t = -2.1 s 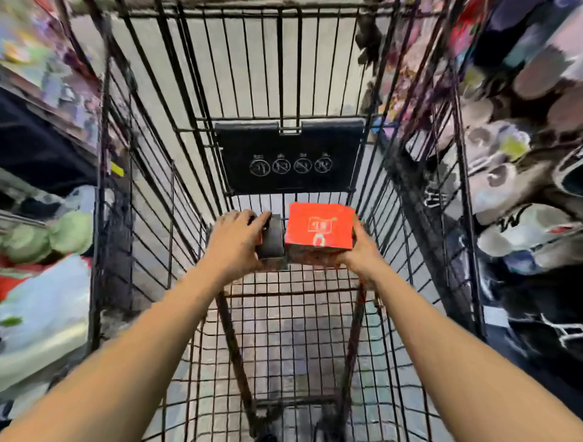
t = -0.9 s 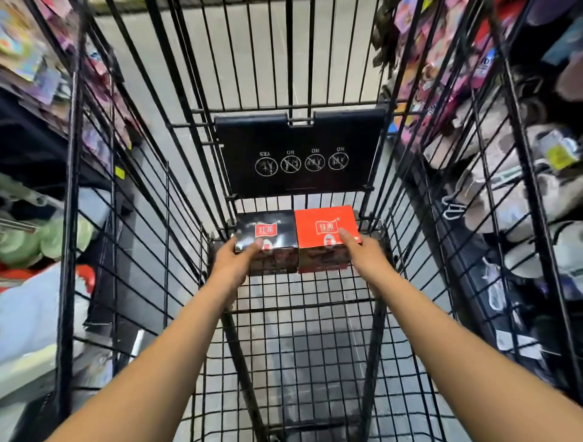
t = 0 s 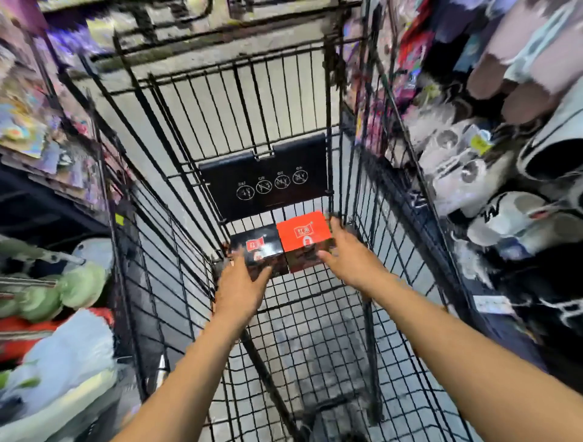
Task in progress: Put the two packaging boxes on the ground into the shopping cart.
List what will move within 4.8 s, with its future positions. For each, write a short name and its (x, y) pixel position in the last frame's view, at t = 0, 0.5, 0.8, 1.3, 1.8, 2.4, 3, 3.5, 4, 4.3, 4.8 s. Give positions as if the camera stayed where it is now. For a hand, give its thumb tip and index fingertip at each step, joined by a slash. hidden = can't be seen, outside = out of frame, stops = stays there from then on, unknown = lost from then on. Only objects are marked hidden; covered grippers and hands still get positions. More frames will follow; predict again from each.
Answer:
left hand: (269, 264)/(241, 245) outside unknown
right hand: (318, 251)/(332, 213) outside outside unknown

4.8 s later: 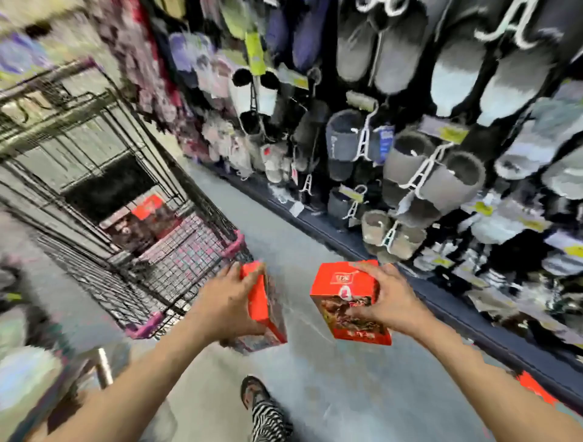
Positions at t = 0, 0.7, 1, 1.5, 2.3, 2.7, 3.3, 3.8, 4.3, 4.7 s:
red food box: (258, 308) (103, 241) (119, 233) (127, 236) (137, 235) (133, 232) (139, 225) hidden hidden hidden
red food box: (351, 302) (165, 211) (159, 205) (161, 210) (162, 216) (156, 213) (159, 210) hidden hidden hidden
left hand: (270, 330)/(261, 257) (121, 230)/(77, 225) (128, 225)/(94, 242) (139, 227)/(106, 248) (139, 230)/(115, 247) (138, 229)/(107, 234) (135, 218)/(109, 223) (188, 161)/(180, 141) (381, 266)/(385, 240) (509, 380)/(516, 353)
right hand: (345, 315)/(349, 264) (163, 220)/(164, 184) (160, 213)/(161, 187) (166, 220)/(158, 199) (158, 220)/(169, 195) (153, 221)/(158, 193) (155, 212)/(165, 190) (199, 159)/(225, 140) (391, 288)/(419, 288) (508, 418)/(536, 437)

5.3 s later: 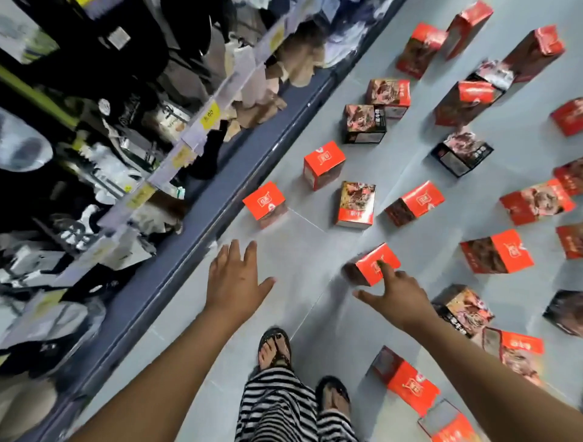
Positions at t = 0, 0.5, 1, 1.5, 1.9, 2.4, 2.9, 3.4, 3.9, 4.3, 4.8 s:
red food box: (266, 204) (266, 204) (275, 210) (306, 239) (320, 244) (282, 248) outside hidden hidden hidden hidden
red food box: (373, 265) (373, 265) (368, 274) (365, 275) (361, 268) (335, 265) outside hidden hidden hidden hidden
left hand: (274, 272)/(250, 237) (285, 220)/(267, 191) (275, 212)/(271, 179) (314, 247)/(311, 214) (328, 257)/(331, 225) (296, 257)/(285, 213) outside unknown
right hand: (355, 291)/(378, 260) (359, 264)/(381, 235) (363, 251)/(378, 257) (360, 291)/(372, 260) (354, 280)/(368, 257) (325, 262)/(333, 238) outside unknown

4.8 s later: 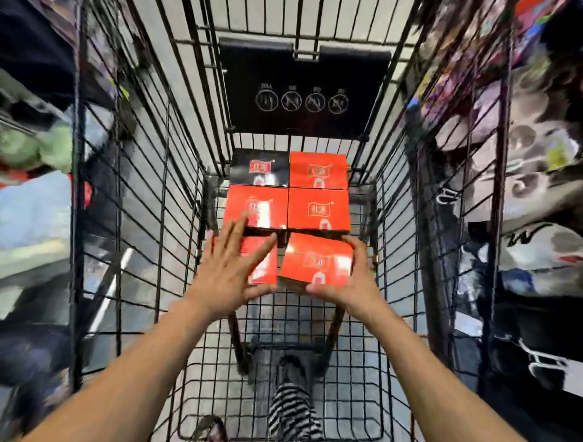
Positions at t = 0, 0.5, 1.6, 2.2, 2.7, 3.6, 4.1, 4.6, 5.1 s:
red food box: (252, 262) (258, 252) (264, 242) (258, 239) stops
red food box: (316, 262) (317, 254) (320, 244) stops
left hand: (277, 285)/(272, 230) (270, 282)/(243, 202) (262, 240)/(246, 207) outside outside outside outside outside outside
right hand: (306, 293)/(339, 237) (299, 263)/(349, 203) (314, 242)/(359, 206) outside outside outside outside outside outside

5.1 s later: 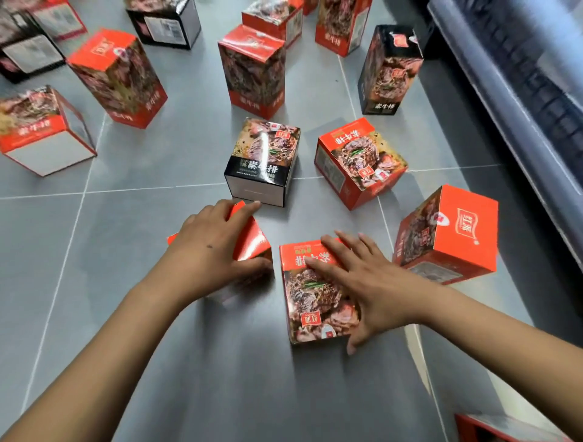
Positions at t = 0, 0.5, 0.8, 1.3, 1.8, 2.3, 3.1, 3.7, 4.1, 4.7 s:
red food box: (232, 248) (224, 254) (222, 253) (228, 248) (150, 228) hidden hidden hidden hidden hidden
red food box: (321, 291) (317, 239) (319, 207) (319, 199) hidden hidden hidden hidden hidden hidden
left hand: (272, 264)/(257, 202) (265, 267)/(251, 208) (264, 281)/(250, 216) (258, 280)/(256, 210) (178, 253)/(172, 175) unknown
right hand: (344, 350)/(311, 253) (320, 228)/(308, 210) (322, 255)/(365, 193) (314, 241)/(339, 191) (317, 253)/(322, 176) unknown

